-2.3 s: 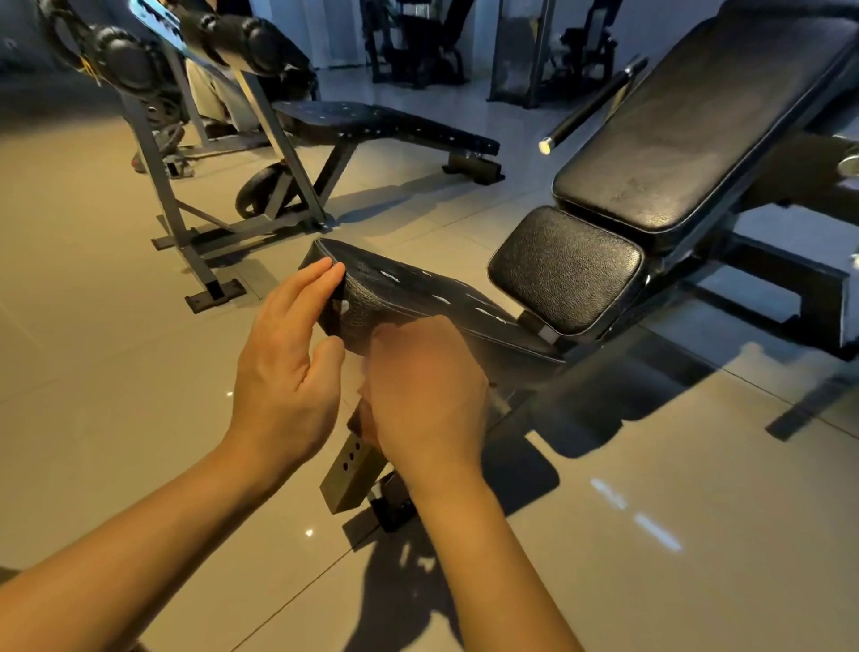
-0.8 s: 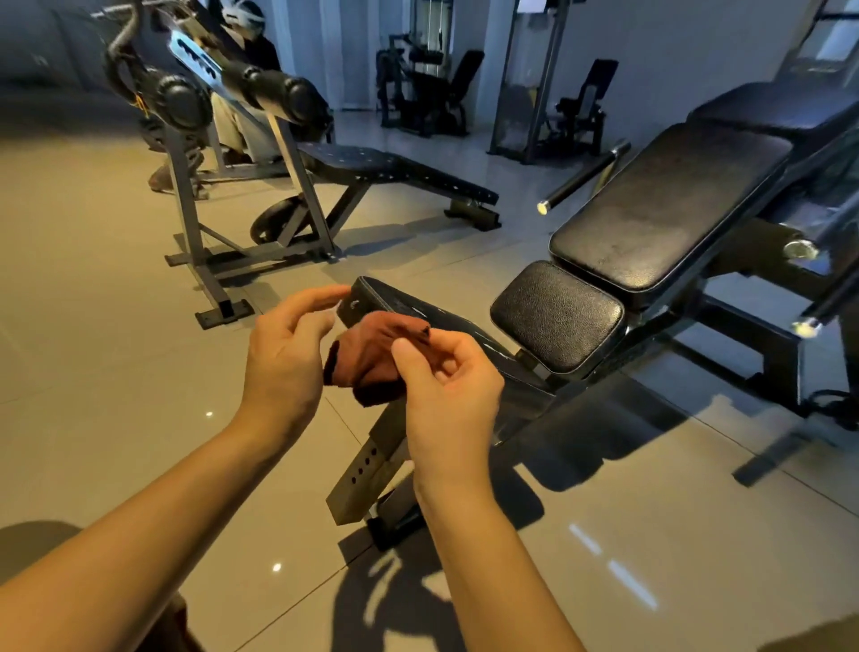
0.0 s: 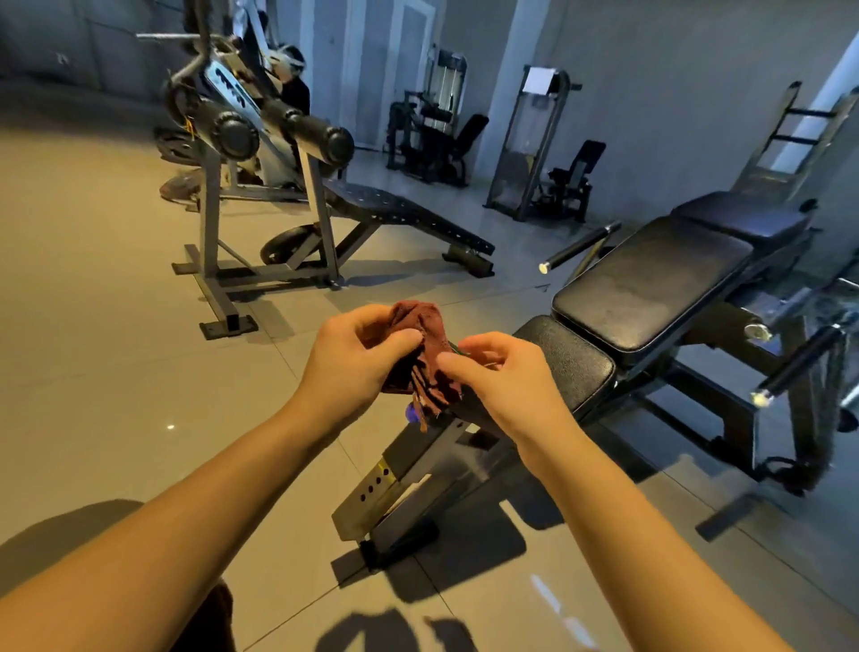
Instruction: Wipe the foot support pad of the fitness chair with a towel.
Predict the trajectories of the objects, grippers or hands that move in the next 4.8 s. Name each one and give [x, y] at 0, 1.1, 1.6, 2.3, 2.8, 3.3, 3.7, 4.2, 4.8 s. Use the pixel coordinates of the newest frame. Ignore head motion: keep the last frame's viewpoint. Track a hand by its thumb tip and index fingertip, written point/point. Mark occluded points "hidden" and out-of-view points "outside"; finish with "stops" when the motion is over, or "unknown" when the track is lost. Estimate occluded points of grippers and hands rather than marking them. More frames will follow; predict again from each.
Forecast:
reddish-brown towel: [421, 356] [415, 372] [414, 366] [397, 341] [403, 349] [389, 324] [381, 316] [379, 318] [402, 340]
left hand: [415, 330]/[419, 316] [430, 363]/[430, 350] [429, 366]/[427, 356] [409, 342]/[408, 337] [419, 345]/[413, 343] [403, 330]/[403, 321] [392, 321]/[392, 314] [391, 321]/[390, 315] [418, 343]/[419, 338]
right hand: [438, 354]/[450, 346] [431, 395]/[414, 314] [429, 395]/[413, 315] [430, 394]/[413, 317] [433, 397]/[414, 317] [430, 398]/[414, 316] [426, 396]/[412, 317] stops

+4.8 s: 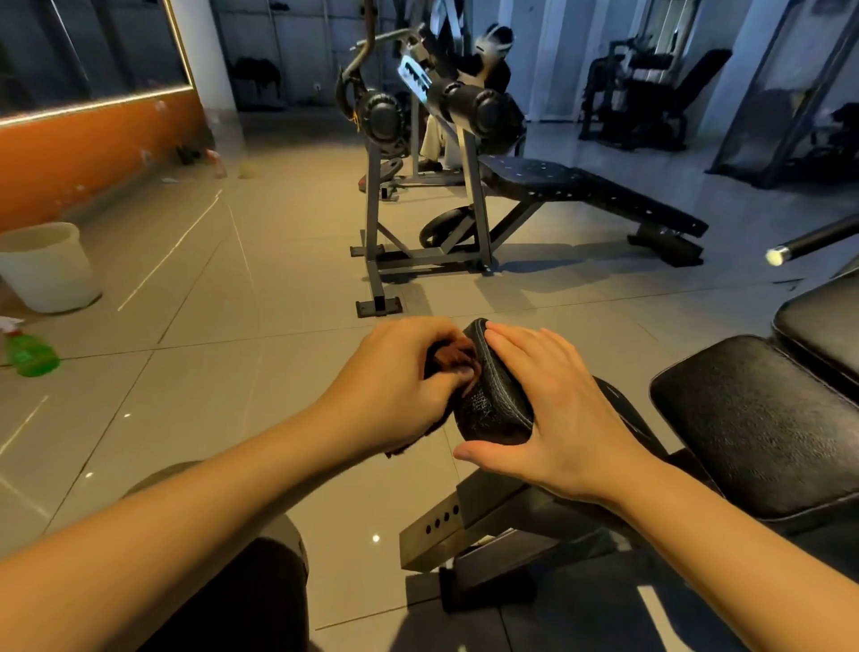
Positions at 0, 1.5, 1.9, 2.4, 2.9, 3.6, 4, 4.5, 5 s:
reddish-brown towel: [450, 360] [464, 405] [464, 391] [449, 357] [457, 396] [451, 357] [451, 350] [464, 398] [459, 374]
left hand: [472, 368]/[477, 359] [480, 416]/[490, 396] [483, 405]/[490, 385] [460, 368]/[464, 351] [476, 411]/[488, 393] [468, 368]/[476, 353] [460, 363]/[468, 345] [472, 409]/[487, 382] [477, 383]/[493, 367]

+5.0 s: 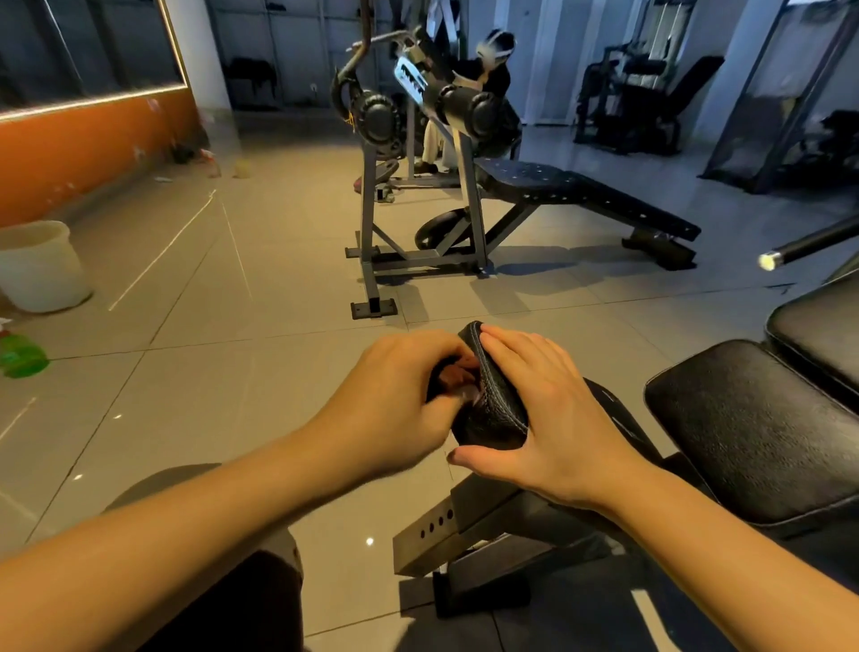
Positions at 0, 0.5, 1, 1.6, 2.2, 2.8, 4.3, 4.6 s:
reddish-brown towel: [452, 378] [436, 340] [446, 382] [430, 374] [427, 353] [444, 384] [455, 340] [454, 354]
left hand: [471, 386]/[487, 371] [452, 350]/[453, 336] [463, 390]/[470, 373] [459, 353]/[464, 344] [445, 323]/[447, 309] [467, 348]/[470, 337] [461, 341]/[466, 315] [460, 378]/[476, 354]
right hand: [451, 451]/[475, 331] [450, 450]/[475, 331] [451, 452]/[474, 332] [452, 454]/[477, 331] [455, 456]/[477, 332] [493, 437]/[489, 320] [526, 399]/[514, 360] [525, 408]/[512, 361]

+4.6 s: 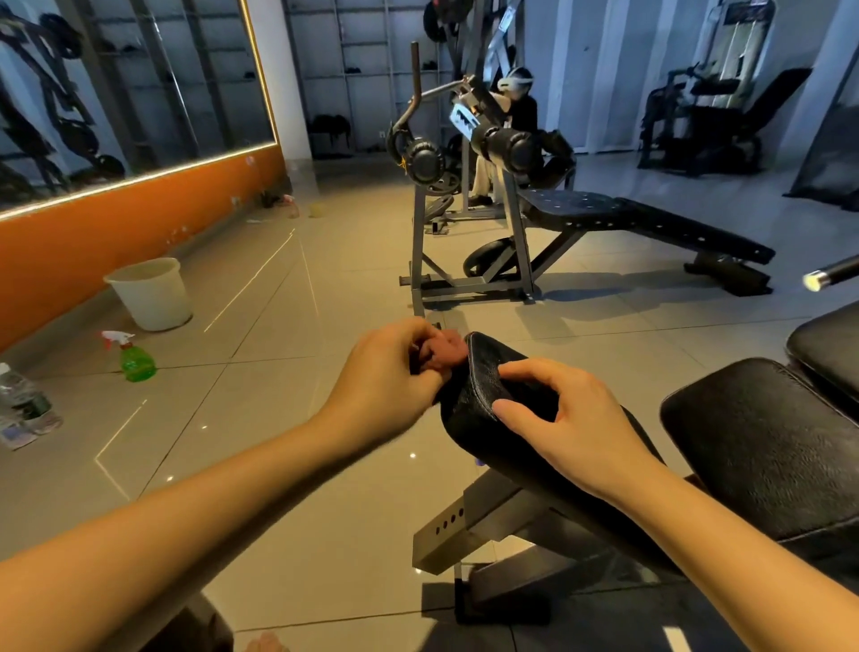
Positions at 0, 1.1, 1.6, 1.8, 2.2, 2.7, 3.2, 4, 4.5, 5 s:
reddish-brown towel: [440, 352] [453, 413] [464, 448] [441, 437] [572, 392] [579, 380] [575, 372] [531, 365] [507, 386] [530, 341]
left hand: [446, 373]/[456, 351] [456, 421]/[480, 405] [470, 457]/[497, 434] [460, 414]/[469, 393] [542, 347]/[546, 338] [584, 364]/[560, 366] [514, 399]/[475, 326] [501, 439]/[483, 334] [507, 437]/[489, 340] [507, 439]/[496, 338]
right hand: [498, 398]/[494, 362] [495, 415]/[494, 370] [494, 410]/[491, 371] [534, 395]/[523, 371] [543, 426]/[548, 352] [608, 355]/[577, 341] [561, 352]/[561, 352] [511, 367]/[512, 369] [492, 390]/[486, 386] [513, 343]/[517, 345]

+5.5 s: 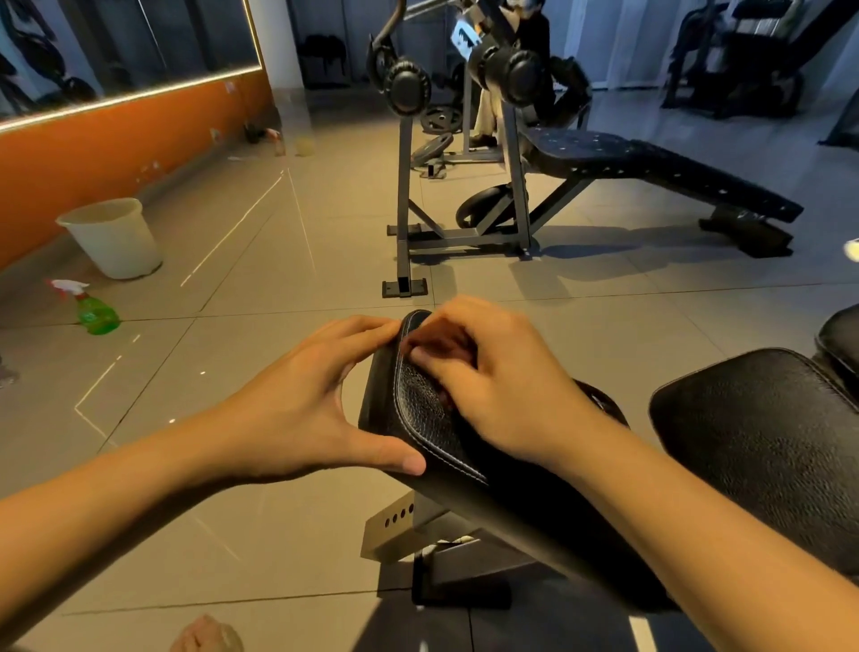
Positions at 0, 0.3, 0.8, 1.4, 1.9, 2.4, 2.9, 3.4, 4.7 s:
reddish-brown towel: [443, 343] [524, 364] [479, 417] [567, 375] [560, 364] [493, 354] [428, 363] [480, 366] [524, 412]
left hand: [423, 470]/[433, 325] [432, 478]/[433, 319] [447, 483]/[440, 322] [451, 485]/[439, 322] [449, 495]/[445, 321] [444, 494]/[441, 320] [439, 479]/[437, 322] [430, 483]/[427, 316] [432, 472]/[413, 319]
right hand: [417, 355]/[413, 347] [499, 364]/[506, 370] [457, 421]/[454, 413] [543, 369]/[546, 378] [543, 359]/[549, 378] [469, 357]/[469, 358] [403, 373]/[386, 361] [459, 348]/[454, 350] [499, 392]/[498, 385]

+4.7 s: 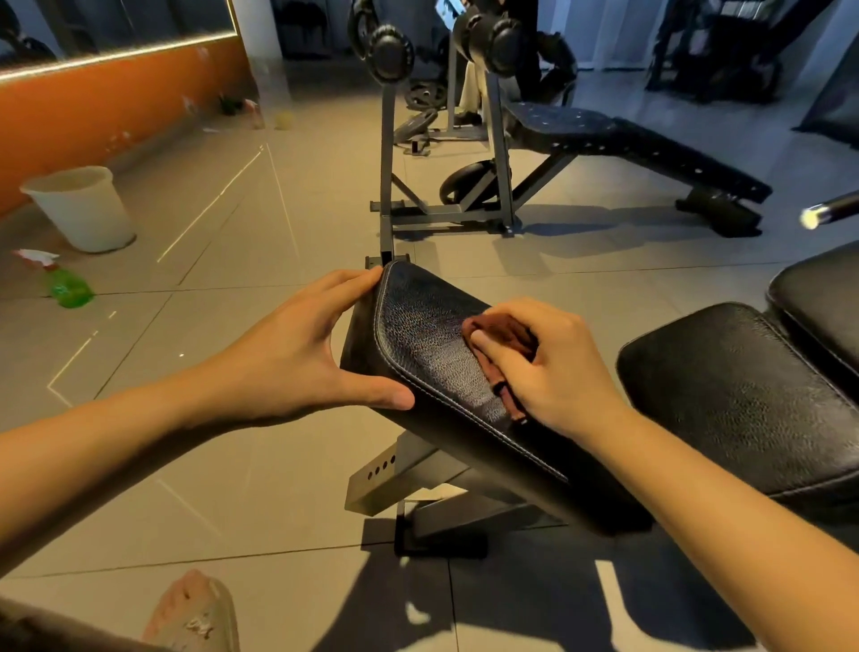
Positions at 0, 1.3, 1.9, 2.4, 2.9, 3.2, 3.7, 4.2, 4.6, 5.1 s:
reddish-brown towel: [498, 352] [488, 299] [453, 290] [409, 307] [432, 319] [436, 323] [453, 347] [502, 320] [479, 326] [538, 329]
left hand: [410, 394]/[394, 266] [411, 399]/[405, 260] [413, 399]/[405, 260] [411, 395]/[403, 262] [411, 395]/[399, 262] [411, 397]/[397, 261] [411, 394]/[393, 261] [417, 401]/[400, 261] [421, 401]/[401, 264] [435, 415]/[418, 264]
right hand: [475, 333]/[474, 329] [460, 283]/[461, 288] [431, 289]/[426, 290] [379, 307]/[365, 295] [409, 315]/[397, 298] [411, 329]/[401, 313] [423, 346]/[415, 334] [480, 321]/[479, 320] [461, 323]/[458, 317] [514, 322]/[515, 327]

